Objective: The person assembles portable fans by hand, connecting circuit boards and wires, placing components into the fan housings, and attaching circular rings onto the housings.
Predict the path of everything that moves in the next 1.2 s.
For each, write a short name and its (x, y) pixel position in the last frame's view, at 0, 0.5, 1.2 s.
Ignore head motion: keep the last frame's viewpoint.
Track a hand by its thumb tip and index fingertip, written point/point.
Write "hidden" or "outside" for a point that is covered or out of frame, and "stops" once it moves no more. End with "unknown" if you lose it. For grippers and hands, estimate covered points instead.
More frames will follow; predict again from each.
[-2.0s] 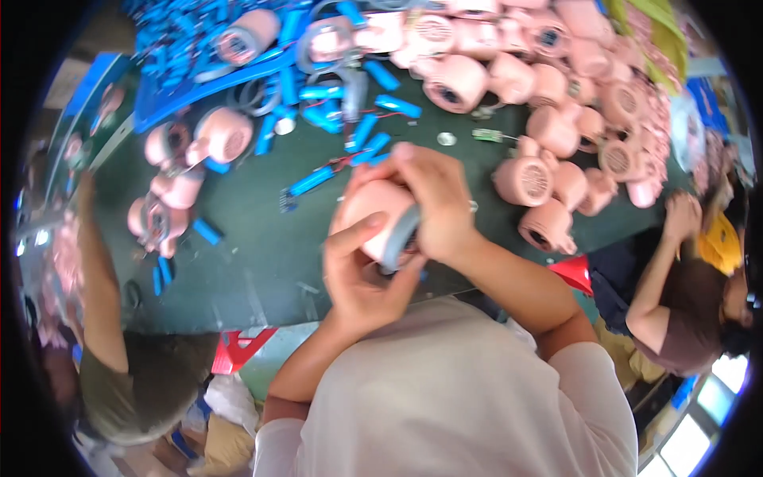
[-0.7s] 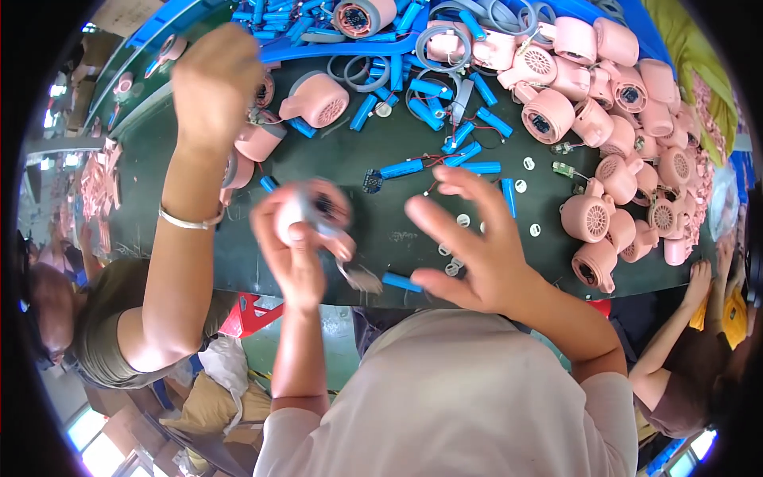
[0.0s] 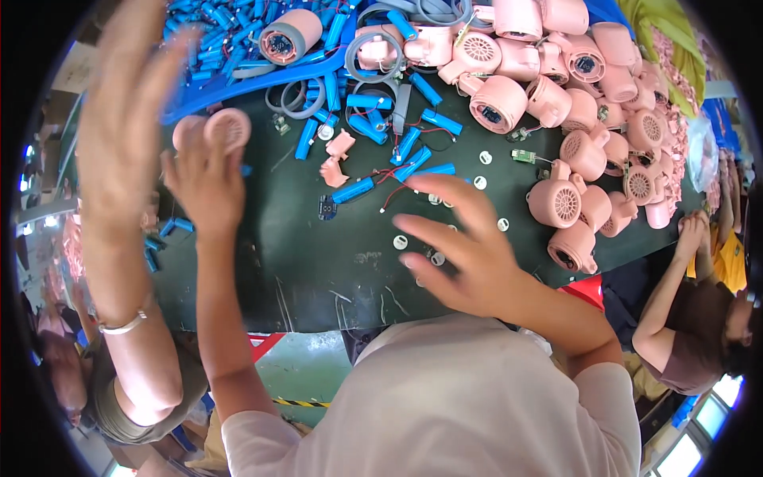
pink fan housing with gray ring: (224, 130) (150, 189) (150, 189)
pink fan housing: (554, 202) (553, 202) (486, 154)
pink fan housing: (571, 246) (567, 247) (508, 200)
left hand: (233, 146)/(221, 112) (312, 163)/(287, 118) (341, 165)/(353, 141)
right hand: (416, 258)/(405, 223) (535, 239)/(554, 201) (470, 228)/(482, 188)

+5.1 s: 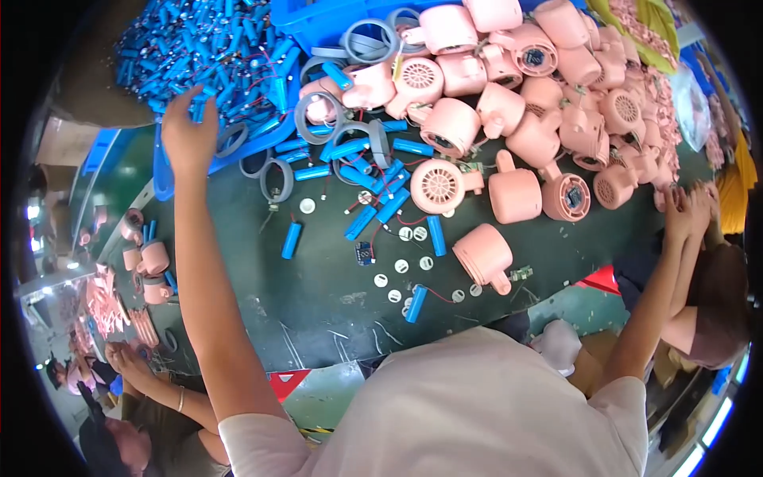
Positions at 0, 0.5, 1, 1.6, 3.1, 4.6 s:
pink fan housing: (483, 253) (483, 253) (483, 253) (483, 253) (447, 246) (466, 242)
blue battery with wire: hidden hidden (442, 236) (448, 237) (552, 296) hidden
left hand: (211, 99)/(197, 88) (224, 58)/(223, 49) (445, 251)/(438, 224) (422, 221)/(426, 209) (470, 319)/(488, 298) (443, 225)/(449, 160)
right hand: (666, 188)/(679, 186) (610, 187)/(620, 165) (449, 198)/(434, 176) (439, 220)/(433, 201) (519, 289)/(517, 278) outside

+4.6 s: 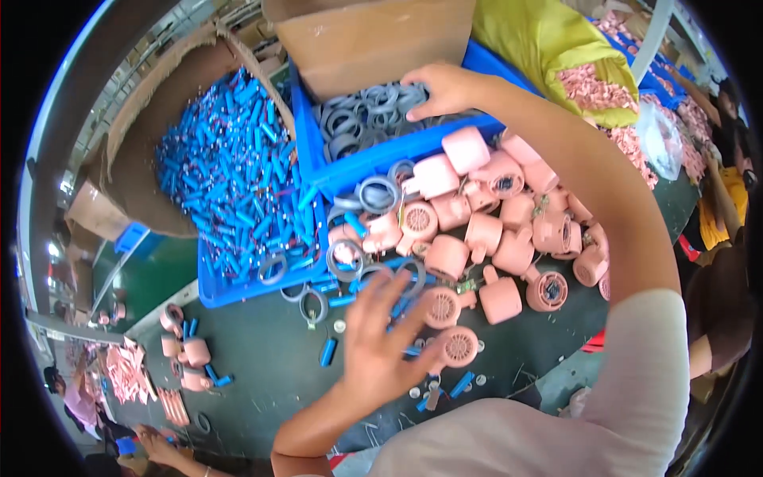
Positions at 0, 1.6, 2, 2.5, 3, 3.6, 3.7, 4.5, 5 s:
pink fan housing: (457, 347) (457, 347) (457, 347) (452, 341) (397, 357) (427, 365) (426, 365) (391, 401) (242, 361)
pink fan housing: (500, 299) (500, 299) (500, 299) (500, 299) (500, 299) (500, 299) (500, 299) (500, 299) (468, 339)
bunch of gray rings: (408, 99) (383, 249) (390, 265) stops
gray plastic ring: hidden (451, 360) (451, 360) (518, 306) (495, 323) (430, 395) (425, 399) (408, 412) (247, 363)
left hand: (435, 339)/(430, 297) (354, 260)/(352, 224) (339, 342)/(339, 292) (456, 365)/(458, 331) (381, 378)/(364, 324) (455, 416)/(408, 331) (451, 411)/(406, 331) (415, 419)/(384, 387) (387, 373)/(354, 346)
right hand: (413, 119)/(407, 86) (409, 274)/(362, 191) (474, 285)/(445, 262) (554, 290)/(504, 272) (531, 305)/(473, 281) (450, 387)/(445, 379) (448, 388)/(446, 385) (423, 384)/(418, 352) (466, 371)/(458, 312)

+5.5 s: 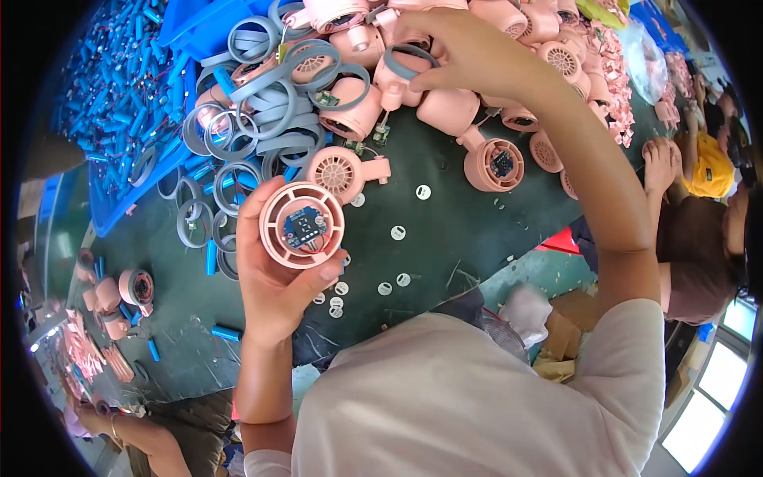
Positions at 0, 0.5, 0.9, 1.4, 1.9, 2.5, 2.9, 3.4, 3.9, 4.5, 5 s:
pink fan housing: (302, 224) (301, 217) (303, 236) (306, 239) (392, 284) (406, 186) (414, 186) (414, 186) (414, 186) (373, 229) (373, 232)
gray plastic ring: (411, 62) (345, 206) (317, 276) (317, 281) (414, 283) (405, 183) (414, 187) (414, 187) (414, 187) (374, 228) (379, 230)
left hand: (341, 263)/(277, 178) (362, 295)/(260, 182) (365, 316)/(271, 193) (356, 330)/(281, 195) (423, 315)/(403, 251) (261, 313)/(258, 304) (240, 349)/(217, 322) (248, 309)/(244, 294) (383, 258)/(380, 234) (362, 279)/(357, 247) (359, 286)/(362, 269)
right hand: (418, 85)/(398, 39) (330, 232)/(314, 145) (296, 297)/(267, 215) (300, 306)/(275, 236) (377, 260)/(363, 246) (395, 244)/(380, 221) (312, 277)/(316, 271) (302, 250)/(308, 245) (393, 16)/(337, 19) (396, 256)/(396, 248) (386, 285)/(378, 280)

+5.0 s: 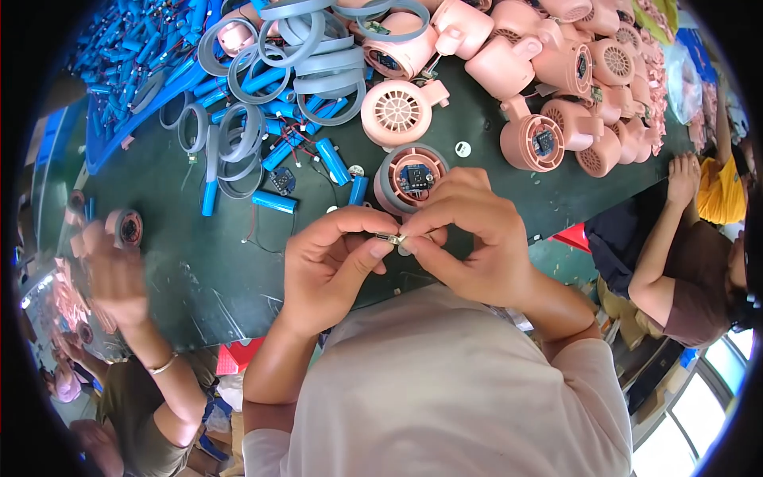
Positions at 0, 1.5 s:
pink fan housing: (396, 113) (318, 226)
pink fan housing: (411, 180) (120, 197)
left hand: (385, 241)/(391, 220) (370, 248)/(306, 173)
right hand: (415, 243)/(410, 235) (358, 153)/(350, 127)

